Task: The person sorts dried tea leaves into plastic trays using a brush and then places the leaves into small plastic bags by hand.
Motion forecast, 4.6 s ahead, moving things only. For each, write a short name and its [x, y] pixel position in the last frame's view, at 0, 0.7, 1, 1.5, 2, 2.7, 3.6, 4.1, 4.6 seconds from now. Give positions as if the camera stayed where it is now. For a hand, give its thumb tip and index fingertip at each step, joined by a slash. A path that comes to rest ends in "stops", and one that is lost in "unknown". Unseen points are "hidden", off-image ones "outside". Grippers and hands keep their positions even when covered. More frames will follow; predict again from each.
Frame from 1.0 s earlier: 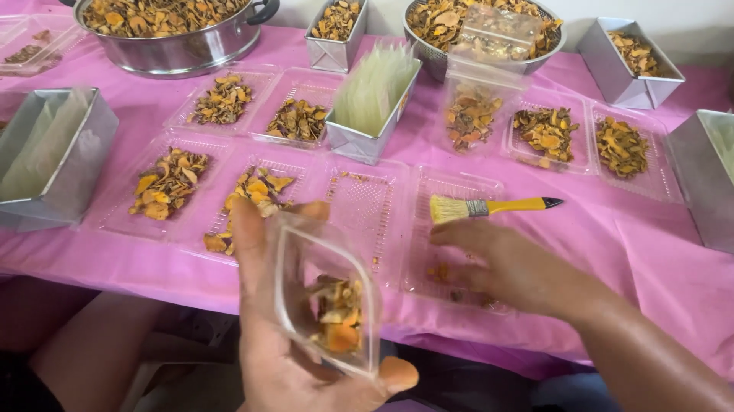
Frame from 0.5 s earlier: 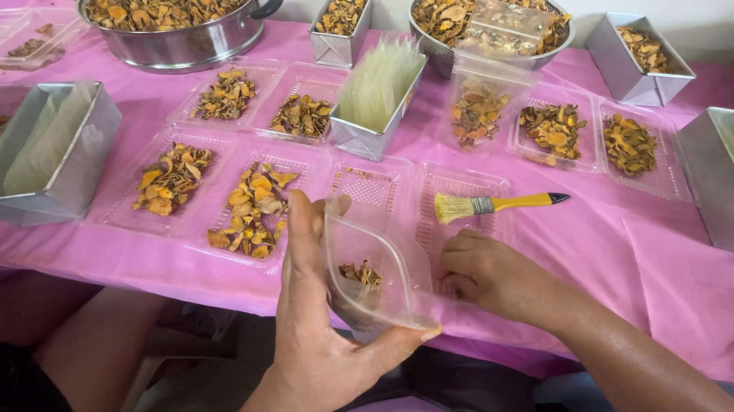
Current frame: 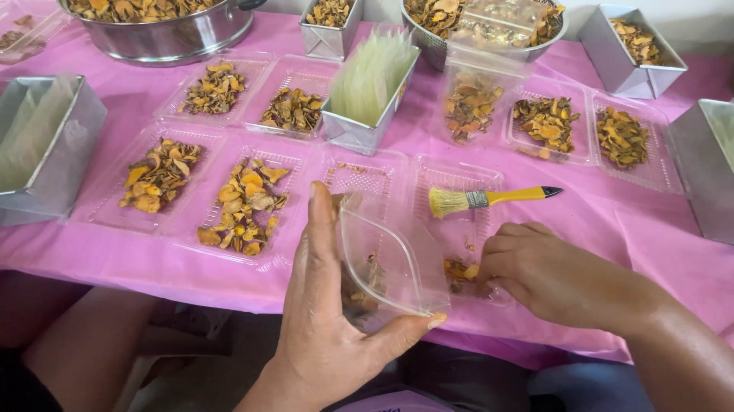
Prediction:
clear zip bag with dried leaves: [388, 265] [399, 268] [398, 271] [408, 274] [421, 266] [392, 275] [388, 298] [403, 293] [413, 287]
pinch of dried leaves: [461, 272] [463, 265] [457, 263] hidden hidden [450, 240] hidden hidden hidden
left hand: [435, 318]/[310, 197] [443, 326]/[326, 200] [442, 327]/[323, 206] [448, 331]/[337, 206] [437, 315]/[398, 204] [459, 296]/[418, 186] [450, 369]/[246, 243] [461, 347]/[276, 238] [460, 341]/[319, 229]
right hand: [490, 282]/[479, 297] [490, 282]/[460, 295] [490, 277]/[451, 283] [480, 295]/[419, 282] [460, 280]/[455, 276] [467, 246]/[452, 221] [479, 251]/[478, 258] [459, 280]/[427, 260] [470, 295]/[432, 283]

